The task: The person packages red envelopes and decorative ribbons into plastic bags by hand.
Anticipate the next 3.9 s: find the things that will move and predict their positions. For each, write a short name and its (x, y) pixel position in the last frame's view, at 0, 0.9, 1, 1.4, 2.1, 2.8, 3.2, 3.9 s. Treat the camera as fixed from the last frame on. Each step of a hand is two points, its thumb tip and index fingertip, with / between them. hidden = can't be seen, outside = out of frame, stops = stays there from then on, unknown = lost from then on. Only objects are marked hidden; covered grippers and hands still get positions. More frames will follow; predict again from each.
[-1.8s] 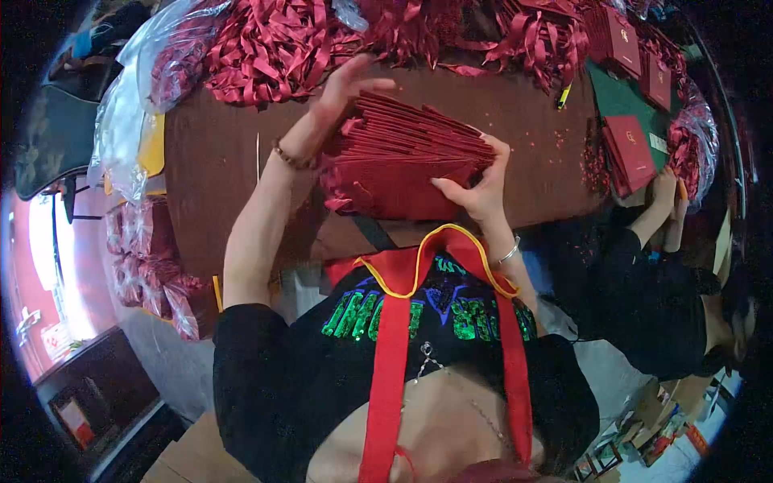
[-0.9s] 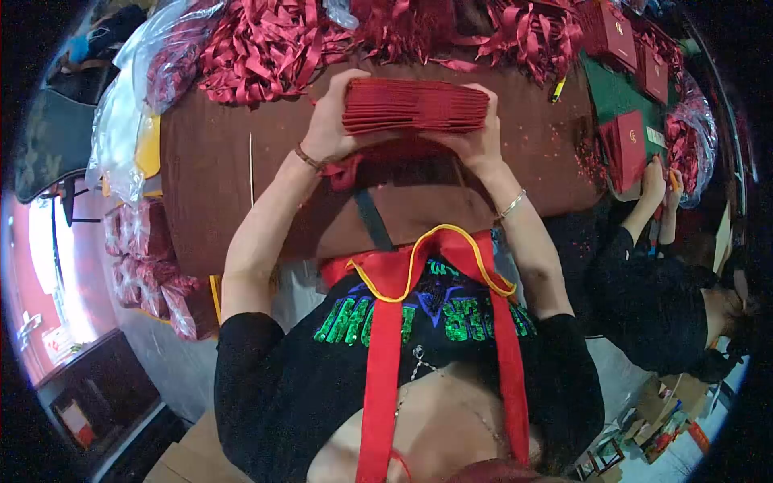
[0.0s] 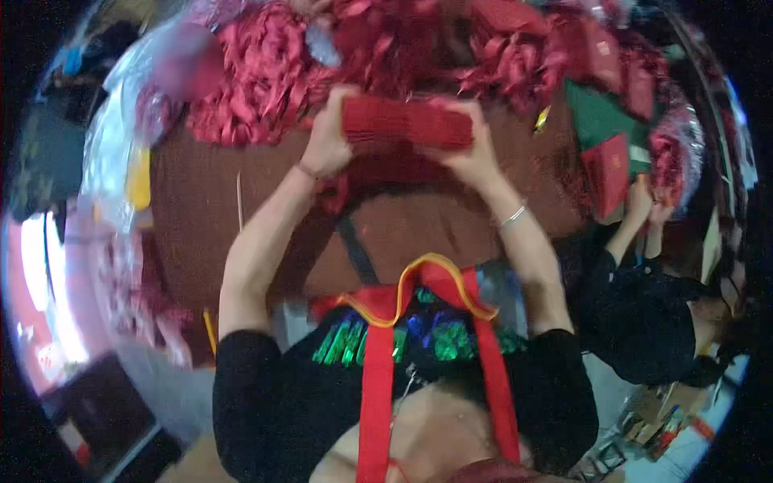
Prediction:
stack of red paper bags with ribbon handles: (406, 130) (405, 127) (404, 129) (408, 128) (378, 138) (413, 133) (418, 144) (353, 39)
left hand: (382, 145)/(360, 96) (394, 145)/(339, 71) (387, 158)/(342, 69) (393, 143)/(371, 108) (390, 158)/(372, 111) (310, 152)/(304, 118) (372, 166)/(390, 143) (298, 57)/(288, 29)
right hand: (416, 152)/(438, 113) (420, 146)/(442, 112) (419, 151)/(438, 112) (424, 147)/(438, 107) (411, 146)/(391, 101) (428, 120)/(421, 80) (415, 133)/(415, 80) (369, 17)/outside

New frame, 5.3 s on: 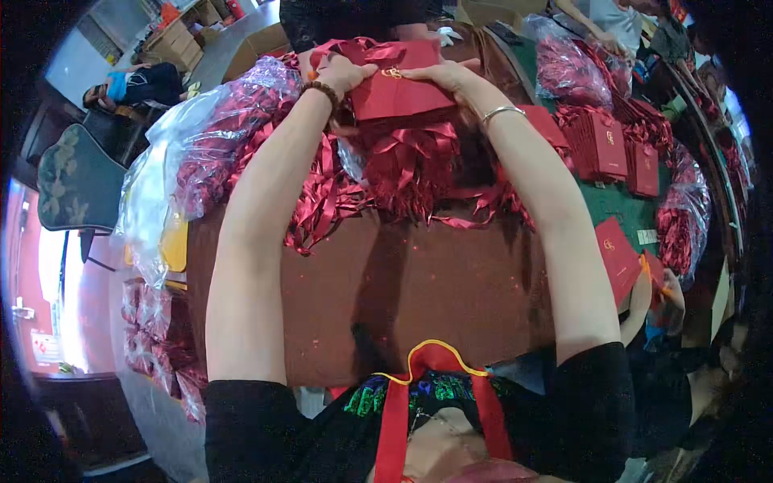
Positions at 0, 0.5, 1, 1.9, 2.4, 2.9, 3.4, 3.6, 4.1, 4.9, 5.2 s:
left hand: (371, 69)/(349, 63) (371, 65)/(333, 44) (374, 53)/(403, 49) (396, 129)/(388, 92) (393, 106)/(386, 95) (382, 81)/(379, 76) (394, 84)/(385, 77) (397, 117)/(388, 84) (396, 117)/(397, 88) (409, 110)/(400, 90) (442, 83)/(434, 72)
right hand: (401, 72)/(412, 63) (392, 81)/(417, 67) (403, 81)/(410, 79) (437, 74)/(420, 74) (456, 93)/(427, 69) (422, 104)/(420, 73) (422, 103)/(424, 80) (428, 115)/(427, 77) (427, 121)/(426, 70) (425, 103)/(420, 76) (525, 121)/(526, 105)

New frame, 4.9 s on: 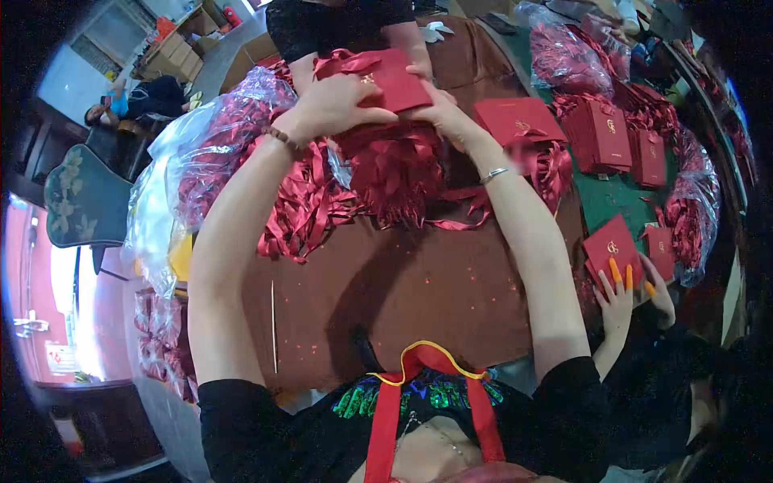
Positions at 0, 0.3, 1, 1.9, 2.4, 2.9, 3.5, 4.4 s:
stack of red paper bags with ribbon handles: (521, 123) (521, 123) (513, 134) (499, 199) (389, 274) (402, 276) (413, 274) (412, 276)
left hand: (385, 116)/(377, 95) (413, 86)/(406, 74) (500, 142)/(494, 136) (479, 258)/(467, 199) (376, 298)/(310, 236) (379, 290)/(359, 256) (394, 294)/(375, 245) (396, 287)/(372, 247)
right hand: (401, 107)/(397, 78) (511, 116)/(513, 98) (534, 143)/(533, 150) (514, 261)/(537, 188) (413, 293)/(385, 256) (410, 254)/(421, 202) (478, 248)/(457, 208) (459, 270)/(458, 235)

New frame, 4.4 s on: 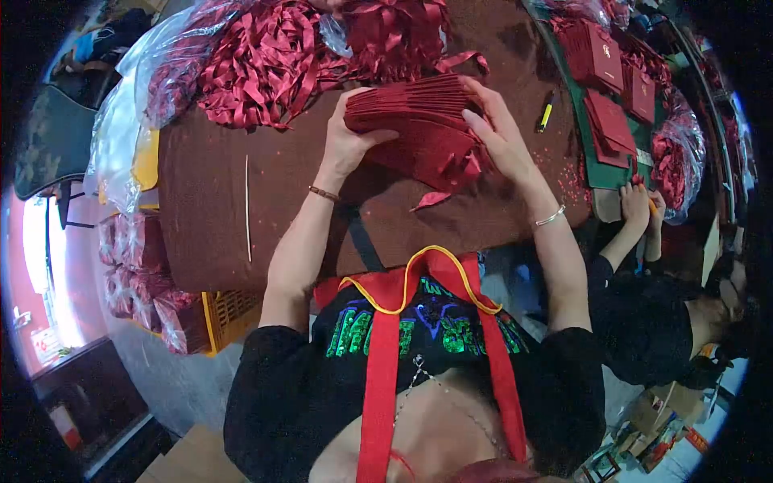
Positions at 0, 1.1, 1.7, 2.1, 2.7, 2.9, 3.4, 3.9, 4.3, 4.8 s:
stack of red paper bags with ribbon handles: (414, 124) (415, 119) (402, 136) (412, 140) (419, 147) (407, 138) (406, 130) (376, 118) (367, 118) (375, 122)
left hand: (397, 134)/(372, 91) (400, 140)/(376, 89) (323, 83)/(355, 68) (422, 127)/(414, 67) (382, 134)/(402, 109) (373, 134)/(394, 103) (382, 121)/(393, 92) (363, 115)/(367, 76) (353, 122)/(346, 82) (350, 118)/(356, 88)
right hand: (469, 114)/(468, 81) (447, 150)/(473, 67) (428, 167)/(440, 103) (430, 173)/(444, 88) (443, 171)/(453, 105) (427, 161)/(449, 101) (449, 140)/(436, 94) (400, 170)/(414, 88) (408, 135)/(400, 90) (417, 130)/(412, 106)

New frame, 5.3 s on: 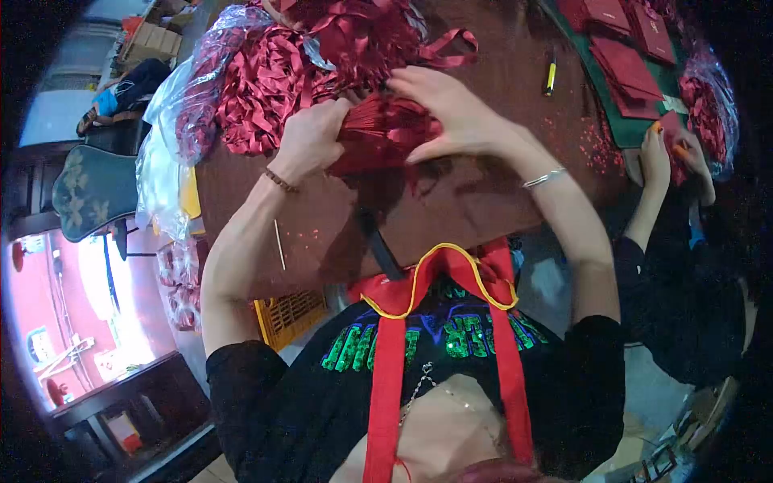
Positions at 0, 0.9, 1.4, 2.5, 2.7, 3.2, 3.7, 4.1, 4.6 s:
stack of red paper bags with ribbon handles: (380, 133) (360, 134) (336, 141) (346, 139) (349, 142) (367, 126) (384, 118) (364, 129) (365, 142)
left hand: (339, 132)/(342, 117) (337, 133)/(340, 111) (238, 134)/(278, 101) (346, 167)/(308, 120) (347, 156)/(316, 130) (358, 159)/(347, 121) (362, 125)/(361, 101) (338, 140)/(335, 107) (350, 152)/(340, 111)
right hand: (411, 151)/(392, 81) (371, 159)/(364, 85) (363, 147)/(371, 103) (364, 158)/(365, 104) (376, 147)/(363, 97) (385, 132)/(387, 95) (404, 128)/(398, 79) (431, 48)/(407, 41) (367, 148)/(361, 84)

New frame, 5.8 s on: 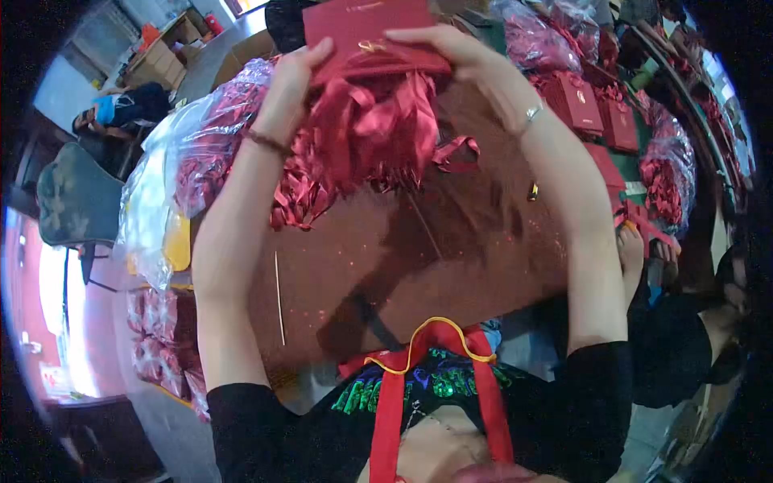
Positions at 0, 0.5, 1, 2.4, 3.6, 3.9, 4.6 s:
stack of red paper bags with ribbon handles: (372, 42) (363, 26) (366, 30) (392, 48) stops
left hand: (329, 40)/(342, 47) (337, 33)/(346, 35) (347, 35)/(344, 37) (390, 49)/(373, 49) (362, 50)/(380, 46) (366, 50)/(384, 39) (397, 52)/(377, 49)
right hand: (386, 36)/(377, 39) (371, 30)/(375, 31) (374, 35)/(389, 31) (427, 43)/(425, 40) (435, 121)/(433, 115) (438, 135)/(441, 136) (410, 180)/(419, 168)

